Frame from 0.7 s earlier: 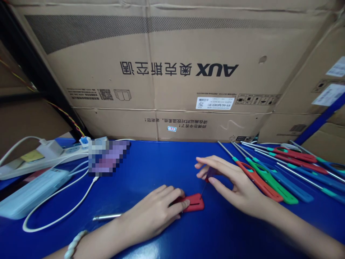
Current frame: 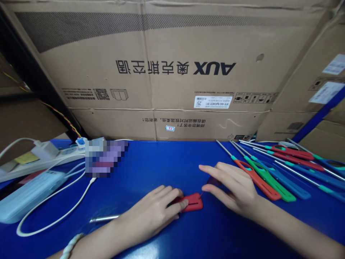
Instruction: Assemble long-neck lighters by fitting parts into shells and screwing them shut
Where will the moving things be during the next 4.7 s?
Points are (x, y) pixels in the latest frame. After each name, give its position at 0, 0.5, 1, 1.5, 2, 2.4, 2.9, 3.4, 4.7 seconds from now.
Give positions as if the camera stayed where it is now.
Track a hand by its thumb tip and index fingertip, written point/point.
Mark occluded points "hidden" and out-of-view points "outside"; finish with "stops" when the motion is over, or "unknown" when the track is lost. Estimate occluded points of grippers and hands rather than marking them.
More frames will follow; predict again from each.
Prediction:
purple-handled screwdriver: (210, 183) (206, 179) (207, 178) (209, 182) (212, 187) (212, 185) (211, 182) (212, 176) (206, 188)
right hand: (207, 183)/(198, 167) (209, 181)/(195, 173) (210, 180)/(199, 175) (209, 186)/(195, 176) (214, 188)/(202, 184) (210, 189)/(203, 182) (209, 188)/(200, 180) (210, 178)/(205, 173) (205, 192)/(195, 183)

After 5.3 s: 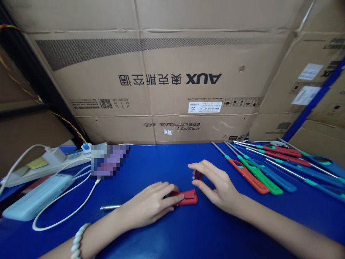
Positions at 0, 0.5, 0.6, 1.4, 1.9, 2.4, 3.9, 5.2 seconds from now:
red long-neck lighter: (176, 197) (177, 193) (177, 193) (177, 193) (177, 196) (179, 199) (185, 197) (244, 178)
purple-handled screwdriver: (197, 176) (195, 176) (197, 175) (198, 176) (201, 175) (199, 174) (217, 185) hidden
left hand: (172, 206)/(186, 198) (171, 198)/(185, 193) (171, 197)/(185, 193) (171, 199)/(185, 194) (173, 203)/(186, 196) (174, 210)/(187, 202) (168, 202)/(187, 199) (167, 196)/(180, 195)
right hand: (196, 180)/(189, 169) (199, 177)/(186, 166) (200, 176)/(187, 166) (193, 181)/(195, 176) (192, 178)/(201, 174) (193, 177)/(195, 171) (186, 197)/(182, 189) (225, 160)/(227, 158)

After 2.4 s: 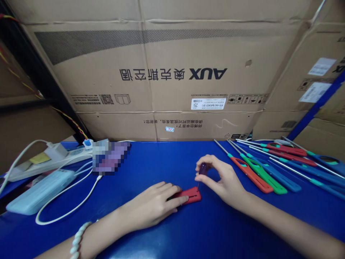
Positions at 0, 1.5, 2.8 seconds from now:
red long-neck lighter: (181, 196) (187, 194) (247, 176)
purple-handled screwdriver: (203, 172) (220, 183) hidden
left hand: (176, 208)/(189, 200) (170, 200)/(190, 197) (169, 193)/(182, 193)
right hand: (196, 175)/(198, 169) (188, 195)/(184, 187) (228, 158)/(230, 157)

